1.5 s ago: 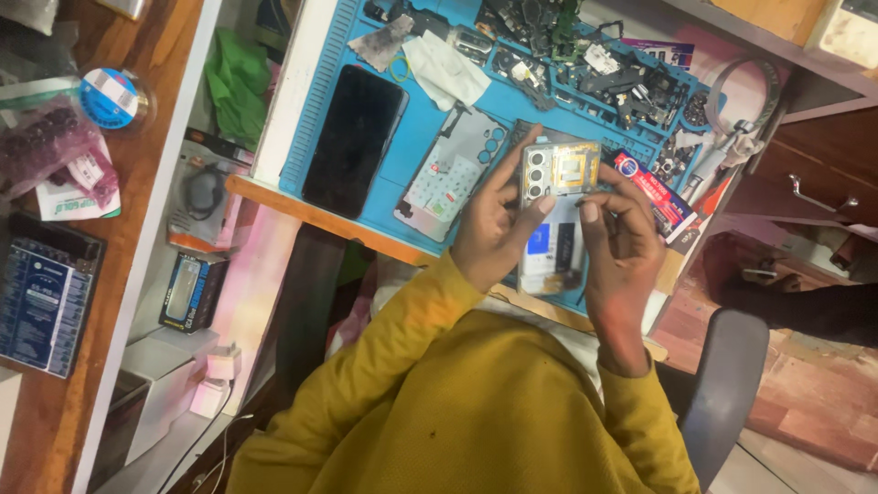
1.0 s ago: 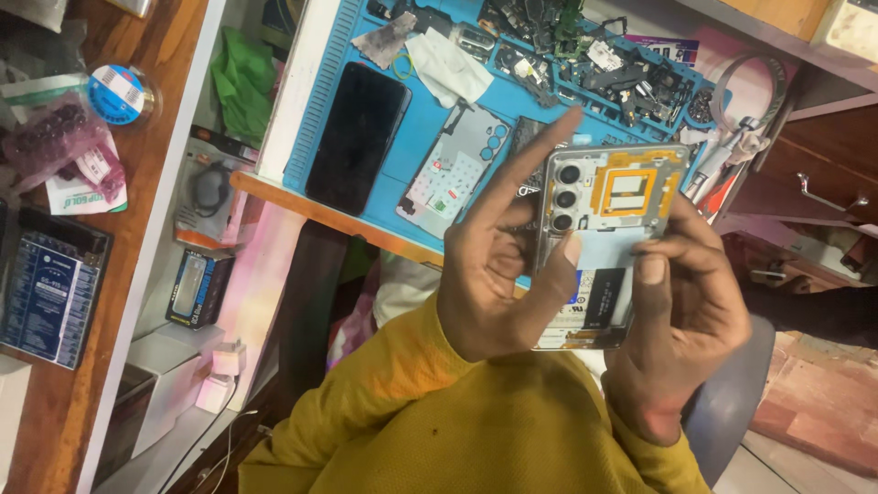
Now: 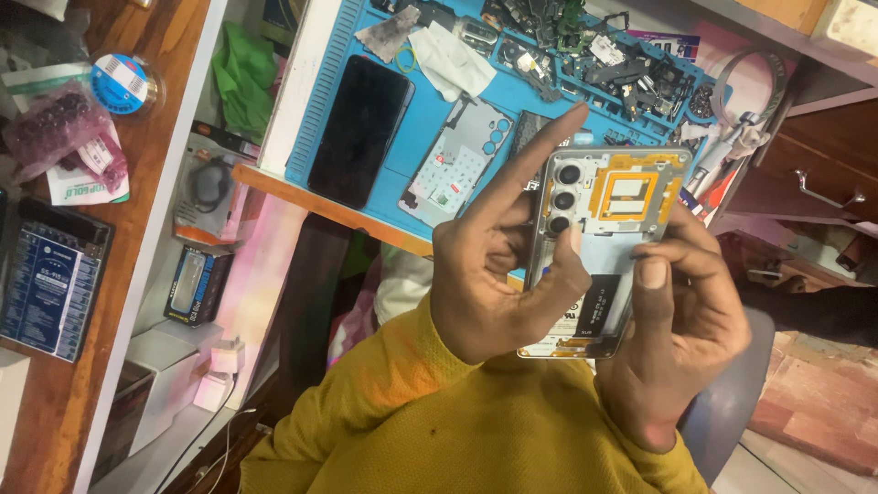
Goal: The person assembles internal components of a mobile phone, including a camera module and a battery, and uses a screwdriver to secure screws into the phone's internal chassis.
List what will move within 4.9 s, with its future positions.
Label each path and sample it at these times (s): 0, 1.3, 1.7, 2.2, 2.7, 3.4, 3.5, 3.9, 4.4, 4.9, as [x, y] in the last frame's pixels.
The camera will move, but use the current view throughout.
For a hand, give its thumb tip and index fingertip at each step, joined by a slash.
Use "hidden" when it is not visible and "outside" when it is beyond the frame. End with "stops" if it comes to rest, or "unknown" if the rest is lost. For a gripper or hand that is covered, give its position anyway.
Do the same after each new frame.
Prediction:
opened phone with exposed internals: [601, 250] [585, 236] [588, 240] [590, 243] [592, 241] [586, 237] [590, 237] [589, 232] [574, 242] [536, 218]
small black camera module: hidden [660, 261] [656, 248] [654, 248] [632, 226] [590, 224] [593, 224] [584, 219] hidden hidden
left hand: [579, 245]/[556, 124] [566, 252]/[504, 126] [565, 256]/[517, 132] [560, 261]/[513, 140] [568, 260]/[522, 144] [575, 260]/[541, 145] [572, 265]/[545, 149] [572, 261]/[541, 156] [562, 260]/[523, 146] [528, 225]/[477, 115]
right hand: [650, 259]/[640, 261] [670, 262]/[697, 283] [657, 250]/[667, 229] [654, 250]/[666, 228] [637, 241]/[648, 233] [606, 230]/[620, 209] [611, 222]/[625, 204] [596, 222]/[615, 212] [585, 226]/[593, 209] [656, 206]/[661, 195]

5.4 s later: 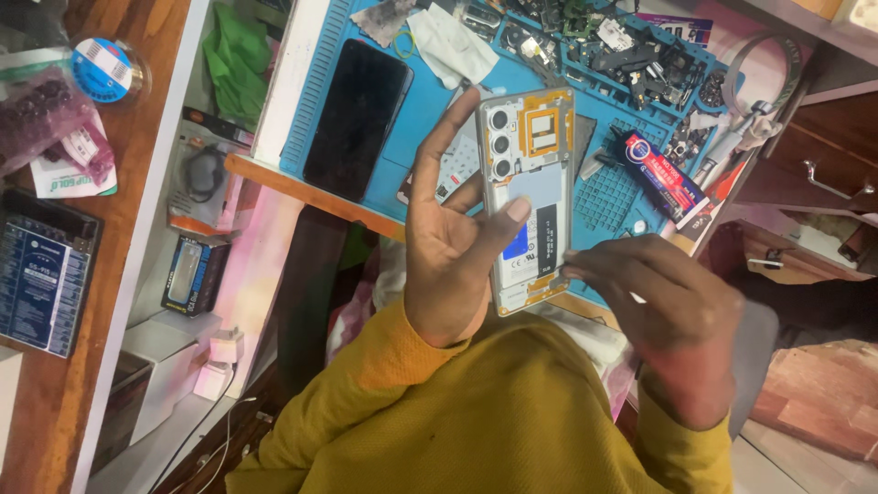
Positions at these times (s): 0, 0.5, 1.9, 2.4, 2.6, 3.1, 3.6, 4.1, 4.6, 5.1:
opened phone with exposed internals: [530, 200] [540, 219] [566, 245] [569, 245] [568, 245] [573, 250] [582, 263] [577, 260] [579, 259] [571, 251]
small black camera module: hidden [625, 239] [571, 228] [570, 231] [568, 234] hidden hidden hidden hidden hidden
left hand: [530, 210]/[467, 96] [514, 215]/[486, 124] [552, 281]/[541, 165] [557, 285]/[544, 170] [557, 283]/[547, 173] [559, 293]/[561, 194] [560, 296]/[568, 194] [555, 291]/[556, 185] [563, 286]/[569, 190] [555, 270]/[557, 183]
right hand: [588, 271]/[580, 251] [632, 236]/[653, 230] [577, 224]/[604, 227] [579, 233]/[603, 226] [581, 238]/[602, 229] [589, 238]/[614, 220] [582, 246]/[623, 142] [583, 244]/[635, 118] [580, 237]/[618, 143] [571, 218]/[614, 132]

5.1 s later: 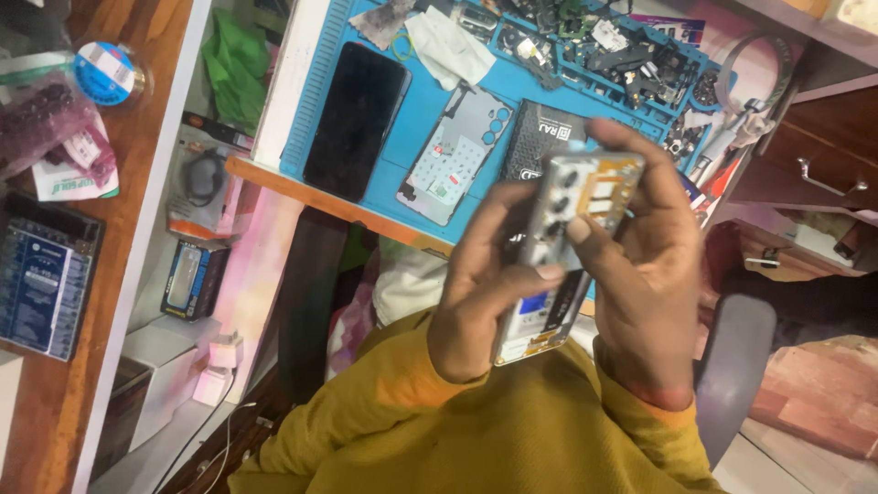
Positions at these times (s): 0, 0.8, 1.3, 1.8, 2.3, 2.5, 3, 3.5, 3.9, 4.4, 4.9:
opened phone with exposed internals: [565, 254] [546, 184] [541, 183] [529, 188] stops
red and blue glue tube: [662, 177] [662, 177] [662, 177] [650, 168] [672, 88] stops
silver precision screwdriver: hidden hidden hidden hidden hidden hidden [739, 132] [759, 138] [595, 148] [508, 133] [509, 139]
left hand: [550, 274]/[550, 188] [505, 186]/[511, 144] [520, 223]/[522, 189] [516, 223]/[525, 196] [515, 222]/[525, 197] [514, 222]/[524, 197] [534, 238]/[529, 194] [526, 231]/[525, 197] [461, 205]/[441, 164] [448, 210]/[417, 159] [448, 211]/[419, 159]
right hand: [565, 222]/[606, 137] [560, 220]/[569, 190] [563, 224]/[573, 193] [627, 176]/[650, 132] [647, 107]/[689, 56] [734, 139]/[766, 118] [728, 161]/[738, 163] [762, 155]/[745, 157] [601, 163]/[595, 138] [499, 152]/[529, 66] [512, 160]/[528, 79]

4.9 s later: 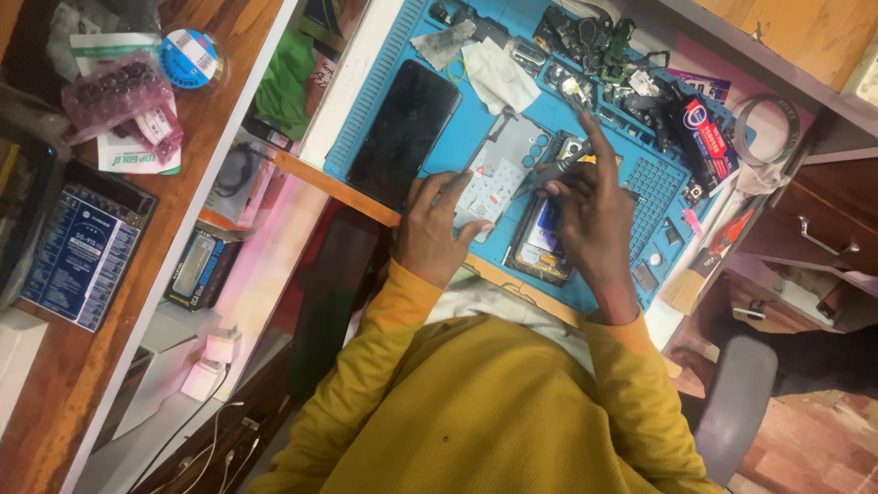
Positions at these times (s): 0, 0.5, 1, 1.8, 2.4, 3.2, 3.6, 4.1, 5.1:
silver precision screwdriver: [558, 167] [551, 164] [549, 160] [539, 151] [531, 156] [533, 137] [530, 145] [565, 170] [610, 209]
left hand: [487, 227]/[467, 175] [486, 228]/[466, 174] [487, 228]/[467, 171] [488, 226]/[473, 178] [474, 202]/[485, 177] [460, 180]/[463, 163] [454, 181]/[459, 165] [450, 195]/[461, 178] [576, 233]/[582, 207]
right hand: [557, 187]/[588, 116] [559, 185]/[574, 118] [548, 179]/[578, 112] [528, 167]/[574, 103] [522, 175]/[554, 108] [517, 153]/[565, 86] [518, 159]/[565, 92] [545, 190]/[589, 123] [605, 217]/[650, 172]

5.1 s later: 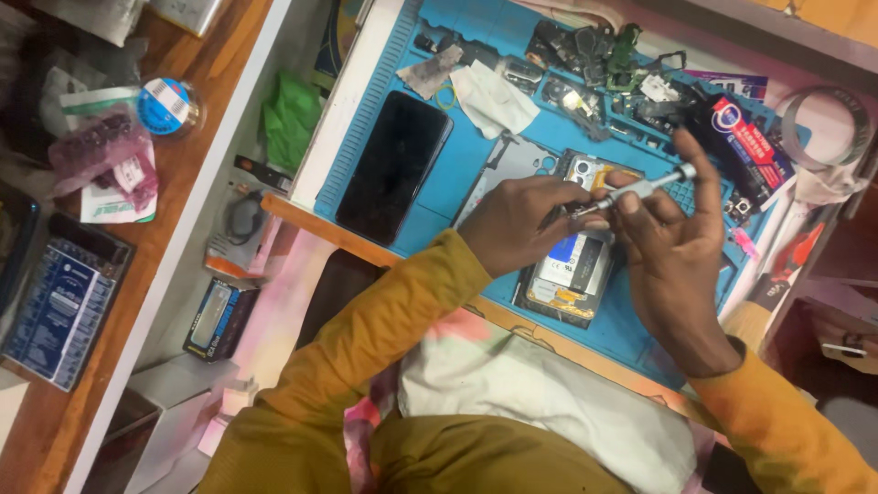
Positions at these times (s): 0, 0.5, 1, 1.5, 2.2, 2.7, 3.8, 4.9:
silver precision screwdriver: [634, 192] [643, 185] [665, 203] [707, 206] [701, 214] [733, 186] [703, 177] [670, 190]
left hand: [593, 227]/[598, 195] [583, 221]/[581, 204] [584, 248]/[594, 225] [589, 241]/[601, 219] [595, 242]/[607, 218] [584, 245]/[606, 224] stops
right hand: [628, 202]/[681, 139] [634, 195]/[691, 133] [644, 215]/[721, 148] [684, 210]/[800, 155] [678, 221]/[788, 159] [727, 188]/[804, 132] [681, 180]/[759, 130] [682, 206]/[704, 153]

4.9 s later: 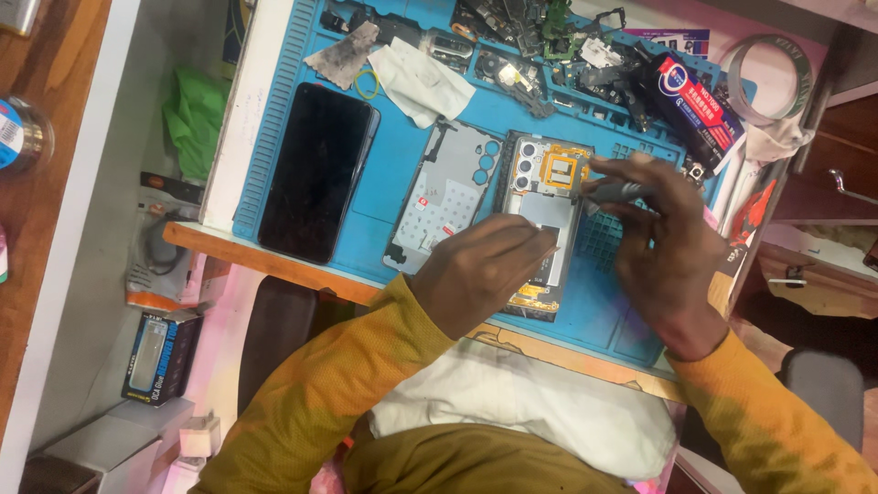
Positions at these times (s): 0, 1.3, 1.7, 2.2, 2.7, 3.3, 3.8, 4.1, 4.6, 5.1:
silver precision screwdriver: [613, 191] [604, 185] [607, 182] [604, 186] [602, 188] [598, 185] [613, 168] [607, 161] [599, 160] [683, 144]
right hand: [630, 204]/[640, 151] [619, 196]/[610, 143] [641, 182]/[611, 138] [643, 192]/[609, 147] [616, 197]/[607, 147] [612, 186]/[600, 131] [554, 192]/[561, 138] [553, 190]/[568, 152] [550, 185]/[565, 158] [656, 158]/[686, 68]

